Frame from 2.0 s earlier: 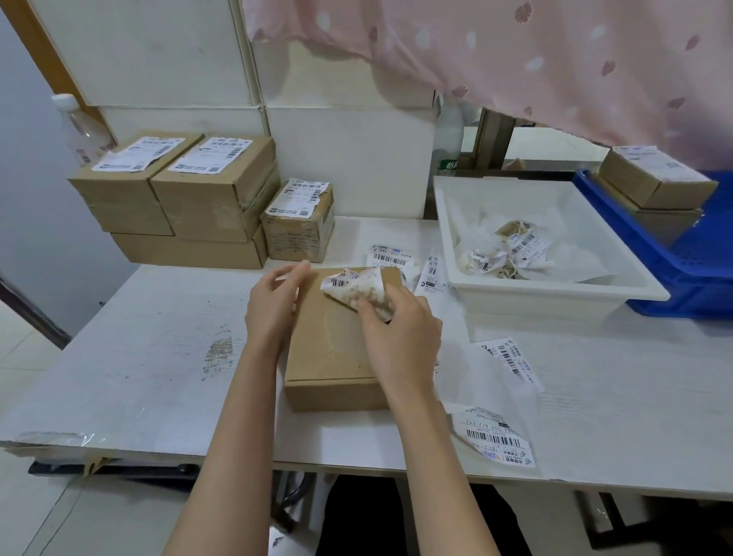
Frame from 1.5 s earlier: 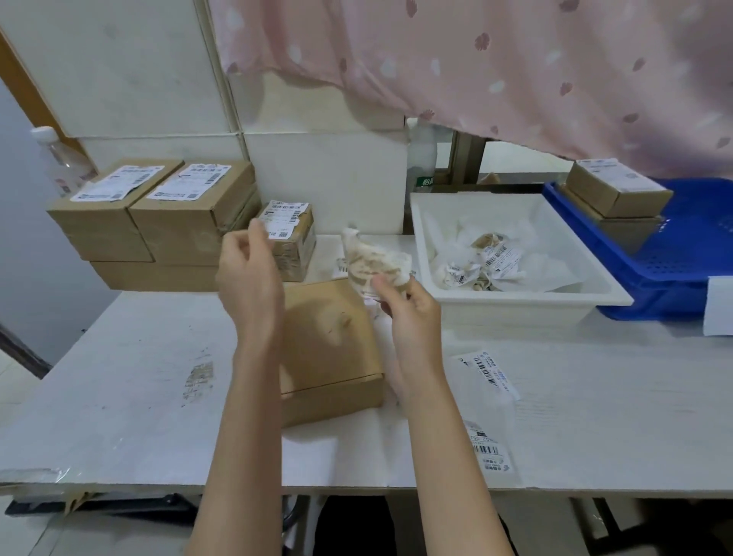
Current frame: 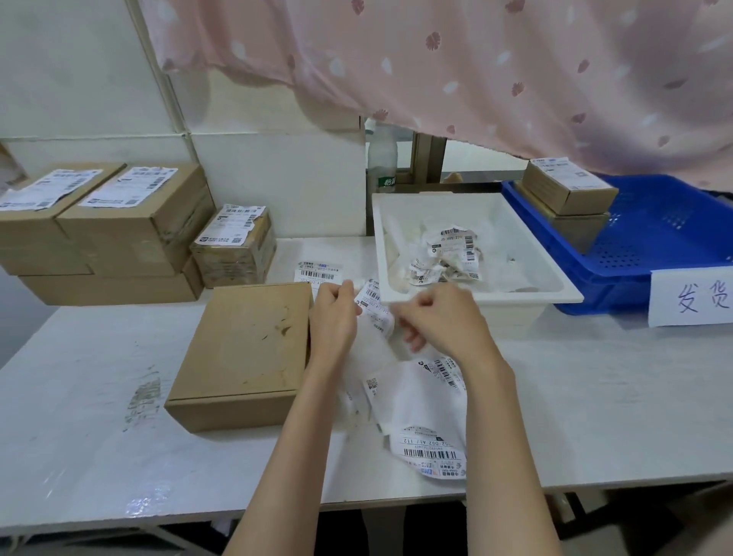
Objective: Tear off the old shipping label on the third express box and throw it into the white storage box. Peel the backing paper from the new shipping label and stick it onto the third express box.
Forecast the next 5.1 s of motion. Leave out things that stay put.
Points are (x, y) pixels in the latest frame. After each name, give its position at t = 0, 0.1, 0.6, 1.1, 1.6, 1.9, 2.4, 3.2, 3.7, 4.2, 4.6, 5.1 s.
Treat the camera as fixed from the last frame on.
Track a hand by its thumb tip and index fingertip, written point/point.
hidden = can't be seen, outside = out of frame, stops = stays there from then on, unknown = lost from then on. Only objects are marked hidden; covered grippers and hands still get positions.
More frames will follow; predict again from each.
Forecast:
new white shipping label: (373, 306) (373, 306) (373, 306) (335, 306) (334, 259) (328, 276) (332, 269) (337, 269) (317, 283) (315, 292) (322, 288) (326, 291)
left hand: (346, 282)/(352, 294) (340, 298)/(346, 301) (319, 318)/(321, 301) (320, 305)/(323, 295) (298, 292)/(306, 296) (309, 306)/(292, 298) (328, 309)/(305, 288) (308, 298)/(310, 299) (312, 296)/(326, 298) (297, 304)/(298, 316) (310, 287)/(302, 296) (313, 283)/(317, 289)
right hand: (392, 311)/(402, 330) (383, 354)/(399, 371) (376, 324)/(369, 330) (363, 317)/(357, 323) (368, 280)/(370, 277) (364, 295)/(360, 284) (362, 293)/(344, 281) (299, 285)/(313, 286) (339, 278)/(331, 280) (345, 283)/(337, 284) (330, 282)/(332, 292) (330, 287)/(340, 303)

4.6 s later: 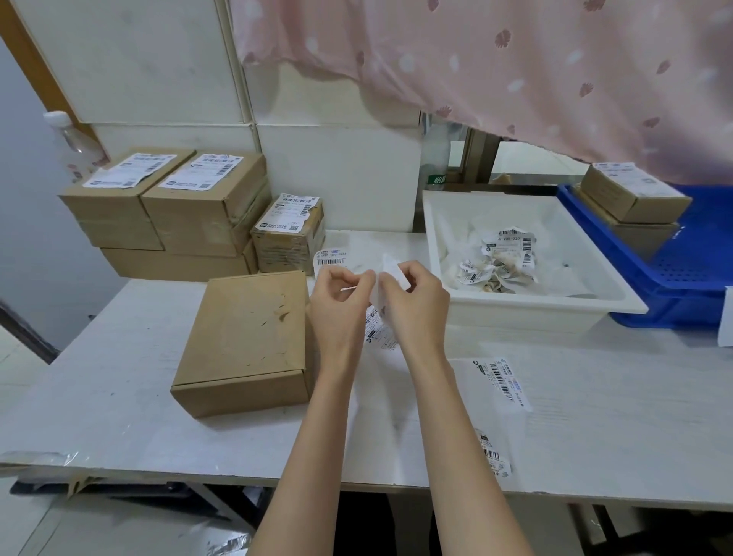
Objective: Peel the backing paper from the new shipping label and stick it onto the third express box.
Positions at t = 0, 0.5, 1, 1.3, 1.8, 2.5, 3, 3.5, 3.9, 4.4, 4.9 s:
new white shipping label: (391, 276) (393, 279) (394, 287) (387, 286) (387, 297) (390, 296) (388, 297) (383, 299) (381, 290) (388, 276) (397, 282)
left hand: (368, 276)/(360, 285) (370, 273)/(374, 279) (363, 272)/(367, 282) (368, 278)/(365, 291) (347, 272)/(359, 277) (359, 258)/(362, 279) (367, 270)/(378, 282) (352, 277)/(375, 276) (341, 276)/(362, 282) (386, 264)/(384, 293) (362, 272)/(373, 283)
right hand: (386, 274)/(388, 283) (386, 278)/(397, 294) (392, 285)/(400, 286) (383, 267)/(389, 280) (387, 274)/(400, 293) (383, 258)/(373, 282) (383, 277)/(385, 298) (395, 285)/(392, 286) (396, 254)/(374, 278) (384, 276)/(389, 306) (415, 263)/(392, 285)

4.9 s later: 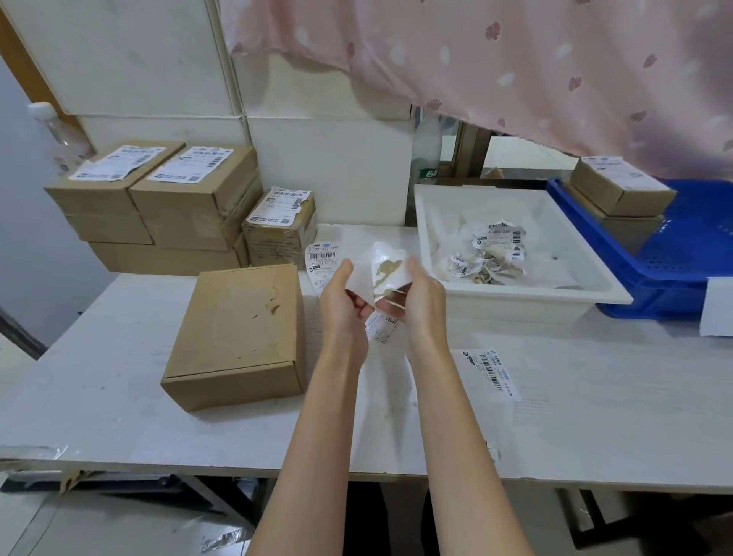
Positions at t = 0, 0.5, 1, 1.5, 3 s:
translucent backing paper: (360, 275) (350, 264) (344, 278) (328, 265) (326, 261)
left hand: (353, 264)/(364, 275) (376, 255)/(382, 273) (327, 275)/(348, 291) (334, 256)/(348, 272) (343, 260)/(358, 283)
right hand: (406, 255)/(383, 276) (380, 263)/(383, 272) (393, 276)/(386, 281) (361, 281)/(370, 293) (375, 262)/(387, 282)

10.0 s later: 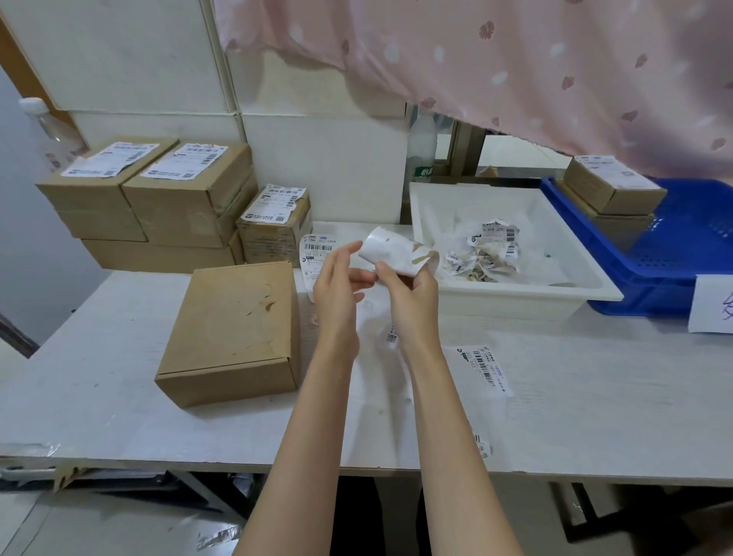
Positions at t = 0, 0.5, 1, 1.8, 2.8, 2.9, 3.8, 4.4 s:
flat brown cardboard box: (231, 332) (231, 332) (231, 332) (231, 332) (231, 332) (231, 332) (258, 334) (264, 331)
new white shipping label: (396, 252) (381, 249) (367, 272) (250, 279) (270, 294) (270, 296) (281, 308) (283, 308)
left hand: (348, 254)/(364, 247) (330, 242)/(362, 251) (354, 272)/(336, 237) (223, 254)/(226, 270) (236, 282)/(229, 274) (236, 284)/(232, 276) (252, 293)/(225, 262) (237, 278)/(228, 269)
right hand: (380, 268)/(377, 254) (370, 281)/(366, 260) (376, 282)/(357, 272) (265, 303)/(241, 274) (272, 306)/(271, 287) (274, 309)/(271, 288) (254, 299)/(310, 256) (295, 261)/(324, 261)

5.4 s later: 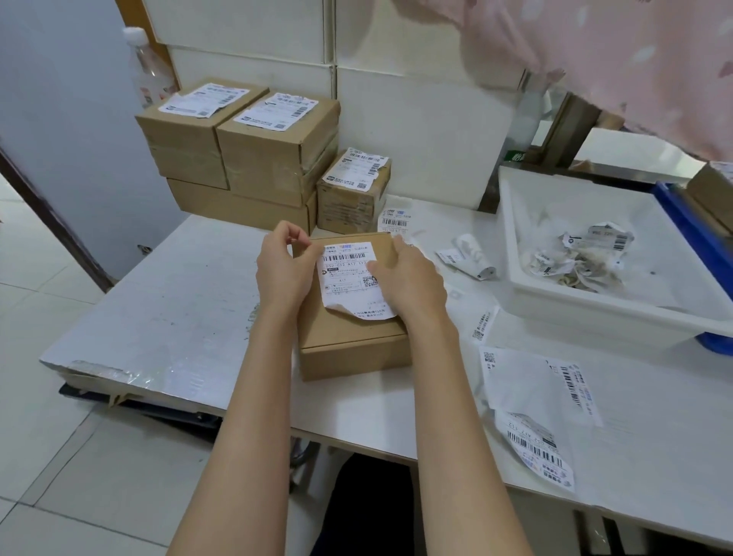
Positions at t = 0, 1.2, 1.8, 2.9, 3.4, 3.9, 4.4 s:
left hand: (316, 243)/(309, 245) (351, 307)/(323, 246) (364, 315)/(325, 245) (358, 317)/(327, 246) (355, 309)/(347, 247) (338, 319)/(325, 245) (350, 318)/(310, 304)
right hand: (371, 256)/(396, 231) (383, 286)/(387, 264) (370, 309)/(380, 276) (372, 312)/(371, 272) (372, 267)/(357, 238) (347, 266)/(369, 232) (368, 302)/(395, 292)

